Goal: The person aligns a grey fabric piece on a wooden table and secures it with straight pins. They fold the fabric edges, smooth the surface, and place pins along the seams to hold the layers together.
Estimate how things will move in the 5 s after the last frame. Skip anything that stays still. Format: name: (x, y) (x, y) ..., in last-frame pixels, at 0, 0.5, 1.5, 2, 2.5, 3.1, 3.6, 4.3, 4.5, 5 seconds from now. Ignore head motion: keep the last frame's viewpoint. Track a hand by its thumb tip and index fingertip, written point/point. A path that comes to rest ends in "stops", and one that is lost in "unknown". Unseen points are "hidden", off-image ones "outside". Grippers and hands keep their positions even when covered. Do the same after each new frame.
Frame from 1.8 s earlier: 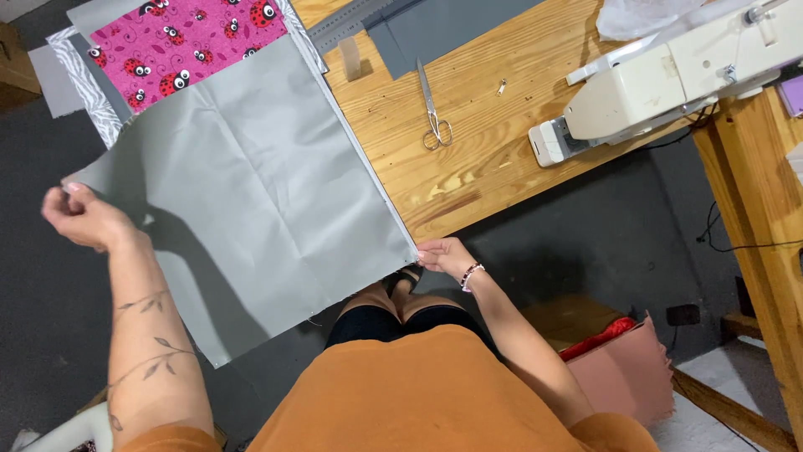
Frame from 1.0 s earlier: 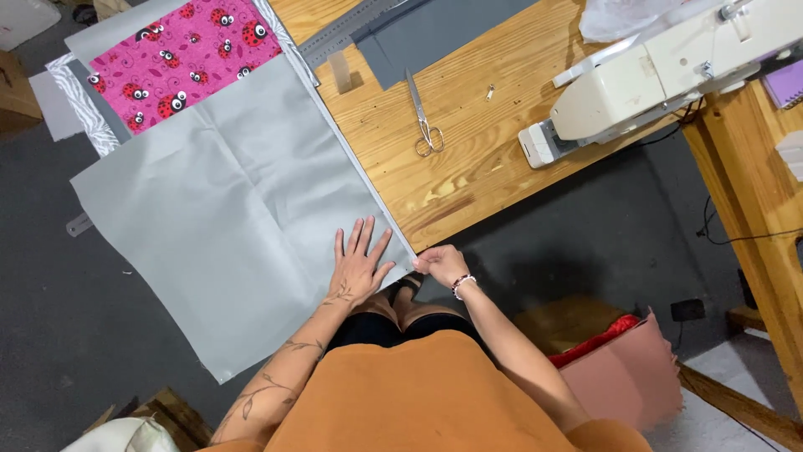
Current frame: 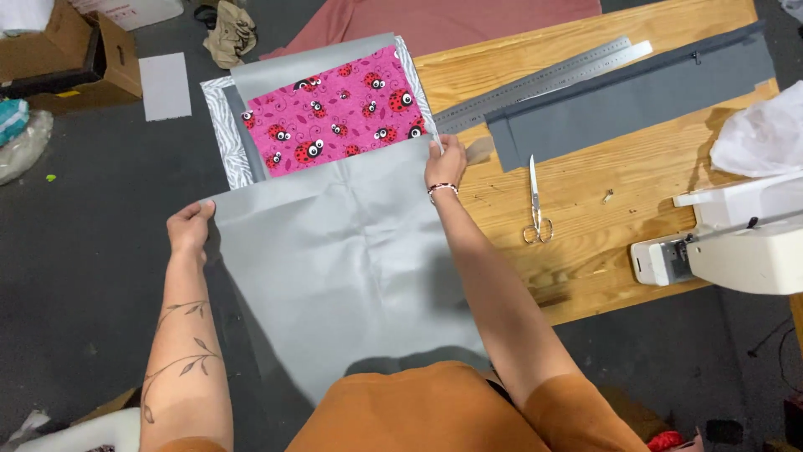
light grey fabric panel with zipper edge: (358, 264) (356, 257) (365, 282) (430, 374) (460, 448) (420, 332) (413, 294) (420, 297) stops
left hand: (211, 202)/(202, 203) (224, 200)/(218, 199) (195, 218)/(177, 239) (197, 340)/(192, 330) (277, 445)/(266, 434) (274, 297)/(270, 288) (298, 246)/(293, 235) (307, 247)/(293, 234) (309, 249)/(292, 234) (307, 248)/(311, 228)
right hand: (433, 142)/(439, 138) (436, 134)/(439, 132) (482, 166)/(483, 162) (632, 324)/(627, 317) (656, 386)/(654, 382) (572, 264)/(570, 256) (531, 225)/(539, 221) (537, 226)/(542, 220) (539, 228)/(542, 224) (532, 221)/(536, 217)

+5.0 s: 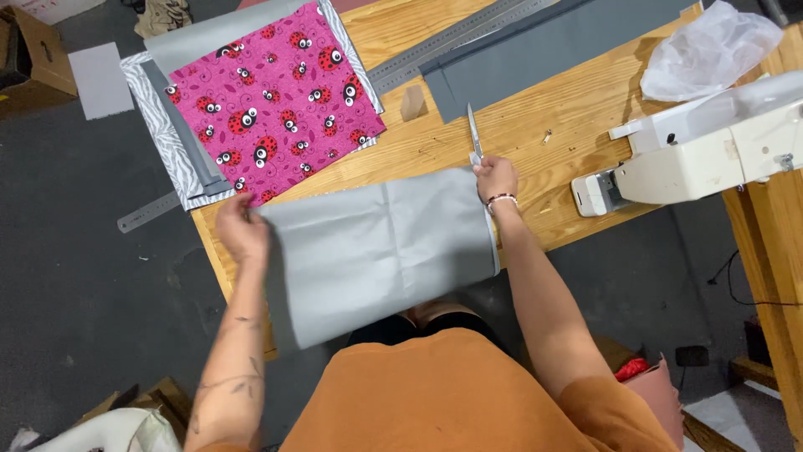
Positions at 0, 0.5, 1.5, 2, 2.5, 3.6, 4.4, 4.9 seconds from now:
light grey fabric panel with zipper edge: (379, 254) (379, 273) (316, 261) (309, 261) (301, 263) (314, 260) (376, 268) (383, 267)
left hand: (252, 217)/(252, 196) (429, 199)/(417, 202) (205, 172)/(194, 172) (449, 213)/(450, 201) (427, 201)/(427, 203) (452, 213)/(449, 210) (356, 187)/(357, 182) (318, 193)/(321, 185)
right hand: (475, 167)/(479, 162) (423, 189)/(422, 181) (455, 217)/(455, 203) (449, 219)/(449, 206) (452, 214)/(455, 205) (457, 219)/(458, 210) (525, 229)/(530, 222) (534, 229)/(542, 221)

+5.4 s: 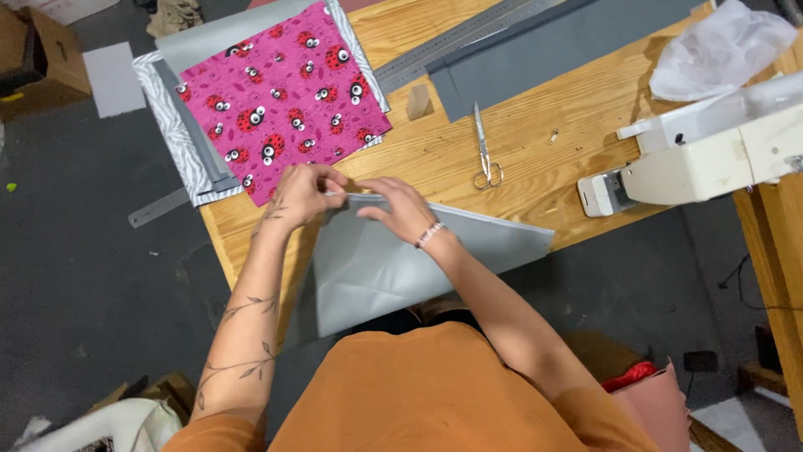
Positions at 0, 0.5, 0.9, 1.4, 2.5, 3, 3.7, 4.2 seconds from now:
light grey fabric panel with zipper edge: (395, 270) (409, 268) (414, 257) (388, 257) (315, 248) (337, 235) (338, 223) (338, 223)
small translucent plastic box: (419, 100) (419, 100) (419, 100) (419, 100) (419, 100) (421, 99) (535, 74) (529, 74)
left hand: (343, 200)/(346, 184) (351, 263)/(349, 259) (333, 326)/(330, 316) (284, 283)/(277, 271) (325, 128)/(311, 132) (390, 126)/(389, 126) (221, 129)/(155, 137) (225, 124)/(165, 136)
right hand: (358, 212)/(355, 186) (366, 193)/(361, 187) (410, 169)/(409, 160) (480, 160)/(482, 152) (457, 201)/(458, 196) (399, 113)/(418, 88) (506, 89)/(528, 78) (340, 78)/(371, 50)

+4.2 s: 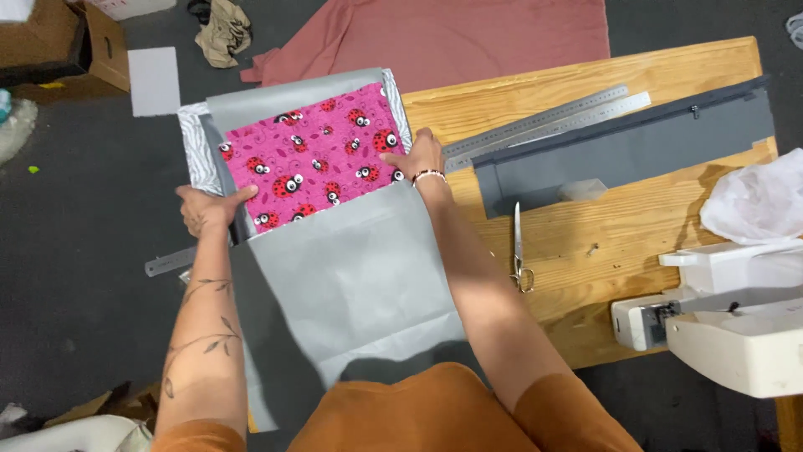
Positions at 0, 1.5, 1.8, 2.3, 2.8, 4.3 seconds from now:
light grey fabric panel with zipper edge: (345, 301) (345, 301) (345, 301) (363, 296) (358, 288) (338, 295)
fabric stack with pink ladybug print on top: (311, 153) (656, 136) stops
long steel ruler: (458, 147) (458, 147) (411, 166) (384, 166) (384, 133) (379, 134)
shorter steel ruler: (502, 144) (502, 144) (502, 144) (472, 137) (468, 109) (459, 108)
left hand: (256, 192)/(194, 194) (565, 114)/(569, 78) (388, 171)/(385, 160) (349, 217)/(331, 197) (352, 200)/(334, 178) (357, 353)/(310, 301)
right hand: (380, 161)/(417, 135) (692, 195)/(744, 208) (619, 157)/(623, 139) (418, 185)/(419, 159) (413, 149)/(416, 121) (457, 251)/(463, 242)

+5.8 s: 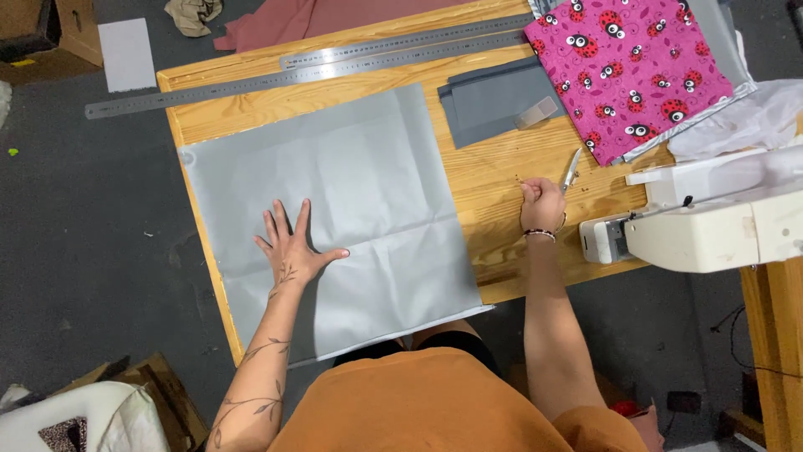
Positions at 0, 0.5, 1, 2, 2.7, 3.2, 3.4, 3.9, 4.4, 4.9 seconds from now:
light grey fabric panel with zipper edge: (333, 226) (341, 230) (333, 236) (332, 224) (316, 212) (351, 207) (351, 207) (355, 222) (342, 236) (346, 227)
left hand: (349, 256)/(307, 200) (277, 226)/(240, 201) (250, 177)/(208, 154) (251, 168)/(201, 137) (407, 129)/(414, 93) (440, 150)/(428, 99) (444, 160)/(432, 102) (452, 162)/(433, 106) (356, 367)/(350, 361) (256, 371)/(258, 366)
right hand: (524, 185)/(527, 184) (468, 194)/(478, 195) (414, 119)/(431, 126) (416, 108)/(429, 95) (418, 111)/(434, 91) (519, 243)/(524, 244) (491, 303)/(504, 311) (472, 311)/(477, 313) stops

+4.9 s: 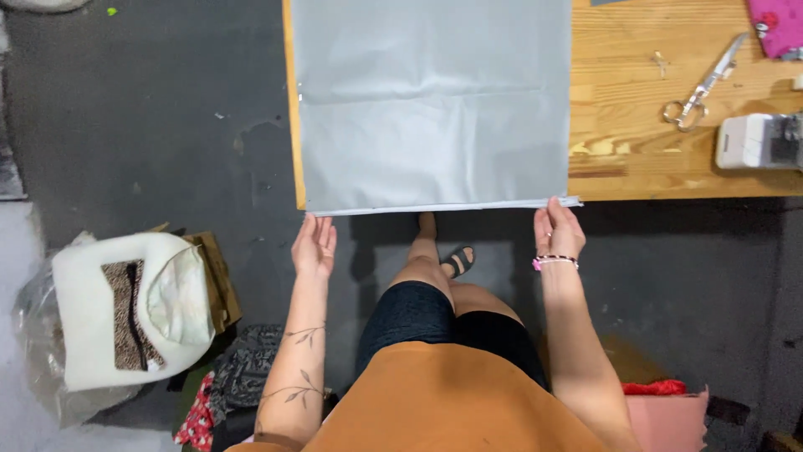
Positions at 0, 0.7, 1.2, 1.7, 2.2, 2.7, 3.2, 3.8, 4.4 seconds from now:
light grey fabric panel with zipper edge: (433, 82) (431, 81) (438, 71) (453, 61) (437, 62) (451, 58) (453, 53) (434, 87) (436, 59)
left hand: (312, 214)/(314, 213) (361, 173)/(347, 160) (578, 111)/(583, 72) (579, 188)/(595, 166) (543, 160)/(553, 163) (569, 143)/(579, 142) (530, 159)/(547, 126) (397, 187)/(370, 153) (378, 155)/(356, 117)
right hand: (551, 197)/(559, 205) (557, 200)/(560, 207) (559, 200)/(560, 210) (557, 200)/(561, 204) (555, 200)/(564, 202) (574, 192)/(589, 200) (531, 175)/(574, 155) (535, 171)/(574, 149) (547, 161)/(553, 149)

